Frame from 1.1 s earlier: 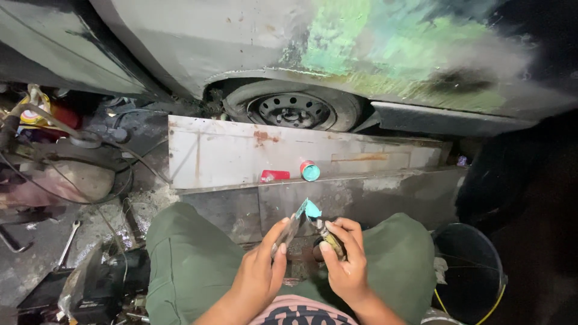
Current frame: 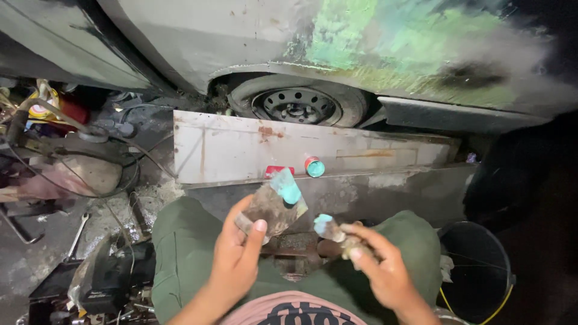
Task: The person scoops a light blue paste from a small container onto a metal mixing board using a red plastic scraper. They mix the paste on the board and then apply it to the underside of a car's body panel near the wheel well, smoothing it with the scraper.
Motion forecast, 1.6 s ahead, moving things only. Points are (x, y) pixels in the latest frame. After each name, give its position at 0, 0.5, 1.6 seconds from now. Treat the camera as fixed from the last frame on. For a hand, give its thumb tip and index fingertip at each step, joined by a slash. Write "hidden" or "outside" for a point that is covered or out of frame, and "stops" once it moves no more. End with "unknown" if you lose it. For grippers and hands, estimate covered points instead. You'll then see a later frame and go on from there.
metal mixing board: (272, 208) (298, 236) (287, 224)
putty knife with worn yellowish handle: (344, 238) (337, 238) (329, 242)
left hand: (259, 226)/(254, 199) (293, 253)/(298, 228) (277, 238)/(291, 216)
right hand: (353, 251)/(345, 229) (338, 242)/(333, 225) (338, 255)/(328, 234)

